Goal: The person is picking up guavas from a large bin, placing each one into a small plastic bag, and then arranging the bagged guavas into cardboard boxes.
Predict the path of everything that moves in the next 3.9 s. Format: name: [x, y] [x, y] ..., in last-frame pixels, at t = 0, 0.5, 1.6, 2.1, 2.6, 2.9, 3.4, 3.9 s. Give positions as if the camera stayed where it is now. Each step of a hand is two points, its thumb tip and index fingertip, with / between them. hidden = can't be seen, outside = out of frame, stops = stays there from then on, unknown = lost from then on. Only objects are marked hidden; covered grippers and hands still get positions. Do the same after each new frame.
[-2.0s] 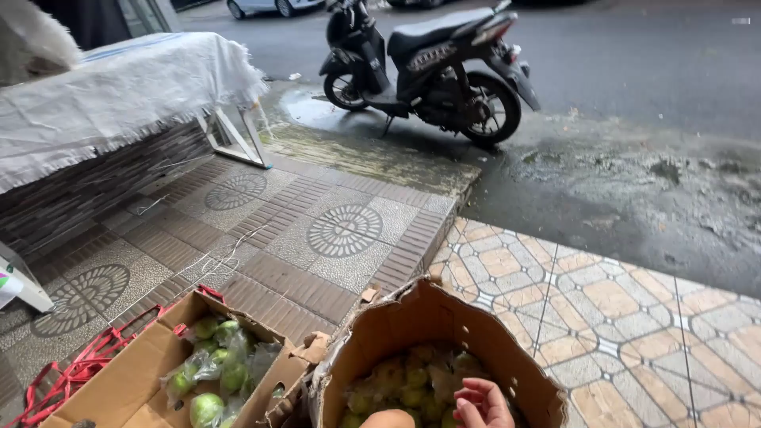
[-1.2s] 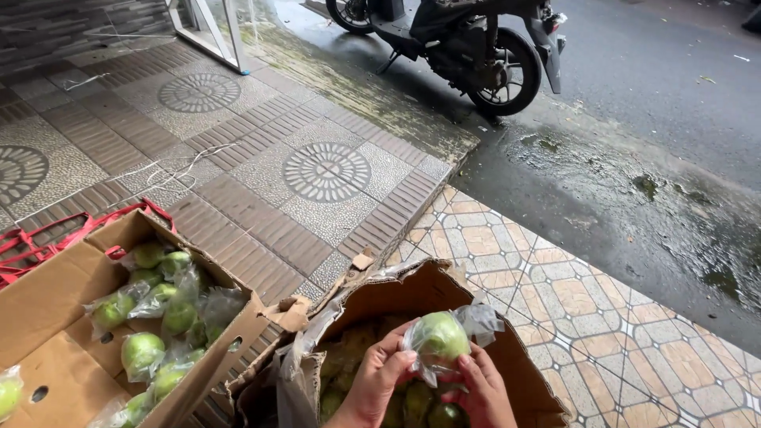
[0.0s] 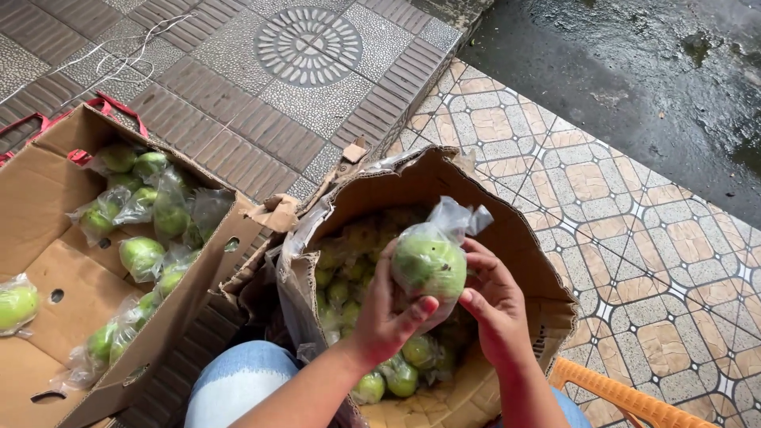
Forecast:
bagged green guava with dark spots: [428, 264] [430, 267] [447, 282] [447, 283] [434, 272] [437, 271] [439, 275] [440, 277]
left hand: [434, 306]/[421, 241] [453, 303]/[404, 237] [409, 259]/[454, 301] [439, 297]/[445, 267] [434, 276]/[428, 258] [432, 269]/[427, 269] [435, 274]/[433, 268] [434, 292]/[434, 271]
right hand: [463, 293]/[462, 264] [455, 289]/[451, 253] [457, 324]/[474, 246] [485, 286]/[486, 256] [503, 274]/[494, 244] [458, 294]/[453, 245] [462, 301]/[464, 244] [463, 301]/[467, 256]

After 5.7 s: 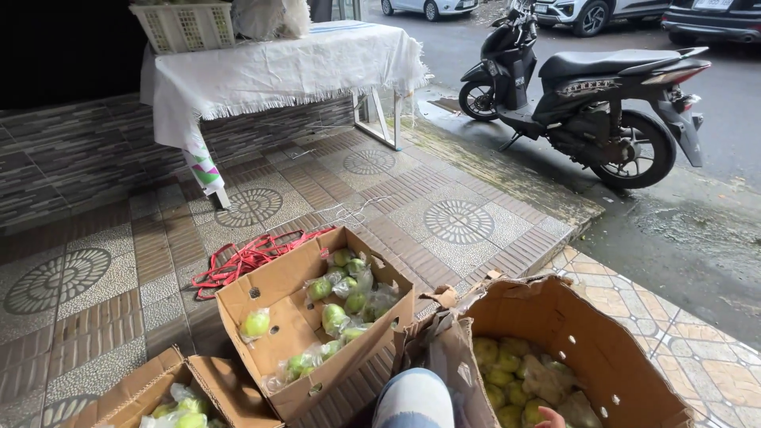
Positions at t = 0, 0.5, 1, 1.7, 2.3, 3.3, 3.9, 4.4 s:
green guava in a loose clear bag: hidden hidden hidden hidden hidden [562, 336] [555, 341] [542, 340]

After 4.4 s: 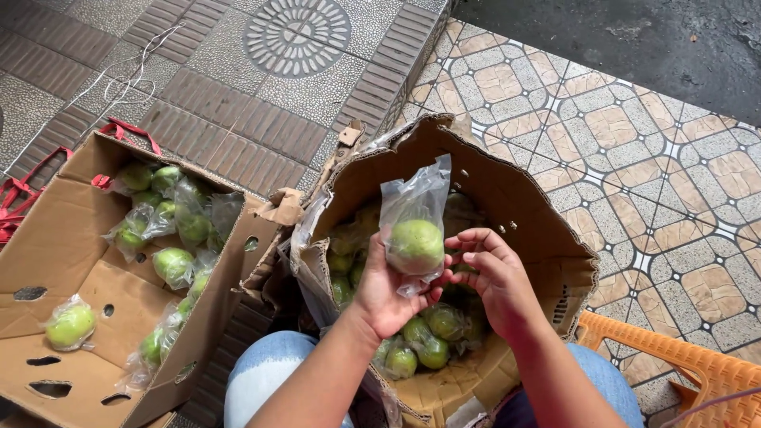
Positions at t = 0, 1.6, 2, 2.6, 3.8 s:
green guava in a loose clear bag: [415, 245] [537, 281] [532, 278] [482, 273] [446, 248]
right hand: [466, 256]/[458, 238] [557, 315]/[516, 259] [563, 315]/[508, 258] [502, 300]/[476, 265] [475, 278]/[455, 241]

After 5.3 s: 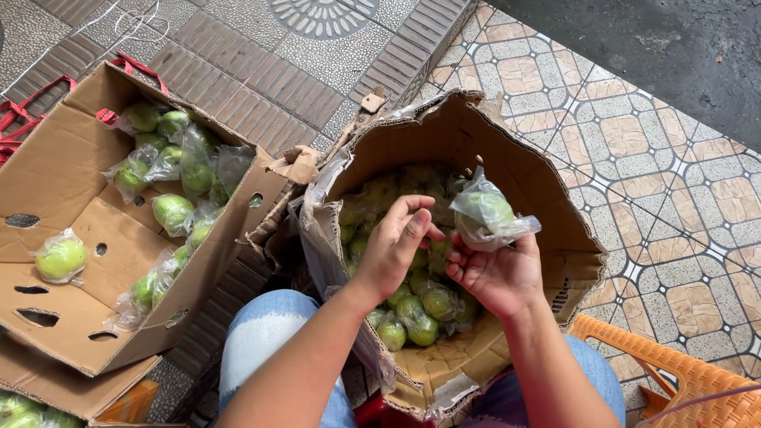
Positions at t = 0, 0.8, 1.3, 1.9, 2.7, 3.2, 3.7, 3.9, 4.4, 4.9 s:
green guava in a loose clear bag: [484, 214] [474, 233] [444, 219] [453, 229] [468, 245] [333, 128] [192, 203] [178, 155] [171, 157] [171, 157]
left hand: [428, 212]/[436, 205] [473, 287]/[463, 198] [452, 238]/[438, 198] [446, 226]/[441, 214] [462, 283]/[452, 211] [308, 139]/[321, 122] [181, 192]/[189, 210] [187, 171]/[162, 189] [348, 176]/[330, 163] [316, 160]/[309, 152]
right hand: [514, 218]/[463, 228] [501, 215]/[452, 242] [507, 242]/[496, 210] [460, 260]/[456, 213] [464, 288]/[479, 216] [521, 245]/[496, 195] [588, 219]/[555, 179] [600, 216]/[559, 181] [407, 256]/[412, 238] [408, 317]/[412, 320]

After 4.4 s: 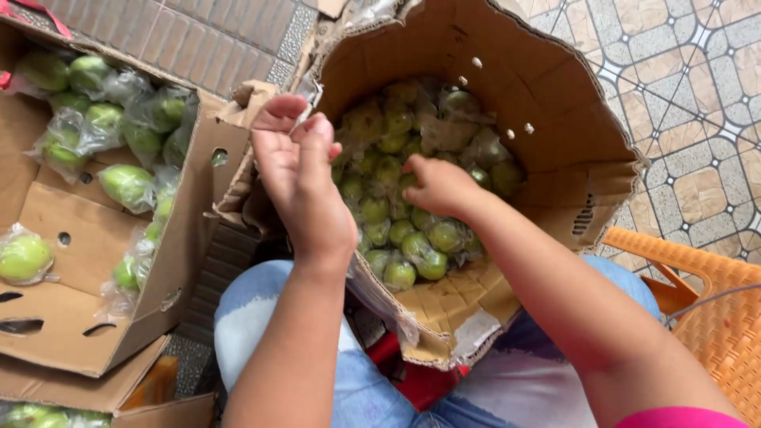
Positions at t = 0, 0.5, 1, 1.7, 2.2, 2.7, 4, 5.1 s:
clear bag of two green guavas: [424, 256] hidden hidden [392, 195] [475, 152] [478, 219] [456, 146] [473, 156]
left hand: [320, 122]/[291, 106] [269, 107]/[258, 95] [288, 109]/[279, 97] [320, 104]/[316, 93] [448, 151]/[457, 125] [477, 207]/[488, 140] [435, 149]/[415, 105] [387, 124]/[414, 125]
right hand: [407, 195]/[409, 173] [415, 251]/[419, 253] [423, 255]/[430, 257] [418, 202]/[422, 208] [567, 140]/[569, 156] [544, 165]/[544, 179] [505, 126]/[447, 167] [469, 213]/[532, 149]

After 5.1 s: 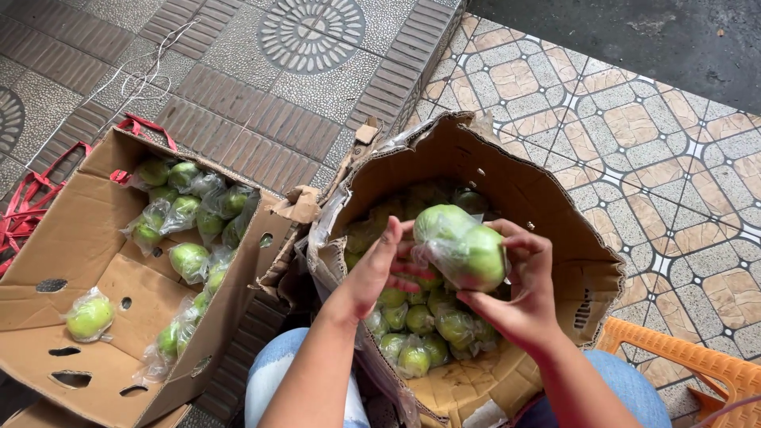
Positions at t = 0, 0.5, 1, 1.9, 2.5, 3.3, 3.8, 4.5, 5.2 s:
clear bag of two green guavas: [460, 246] [440, 245] [452, 249] [457, 254] [312, 173] [228, 267] [192, 307] stops
small bagged green guava: [413, 361] [413, 361] [413, 361] [413, 361] [413, 361] [413, 361] [413, 361] [424, 307] [440, 230]
left hand: [393, 221]/[420, 221] [417, 259]/[403, 208] [430, 281]/[418, 210] [436, 264]/[433, 215] [285, 191]/[282, 181] [166, 265]/[117, 301] [448, 289]/[455, 274] [451, 277]/[450, 271] [426, 241]/[445, 214]
right hand: [462, 293]/[509, 243] [453, 302]/[519, 222] [471, 292]/[467, 233] [447, 290]/[488, 243] [505, 254]/[530, 208] [500, 241]/[513, 212] [526, 234]/[538, 204] [516, 227]/[517, 197] [535, 214]/[530, 194]

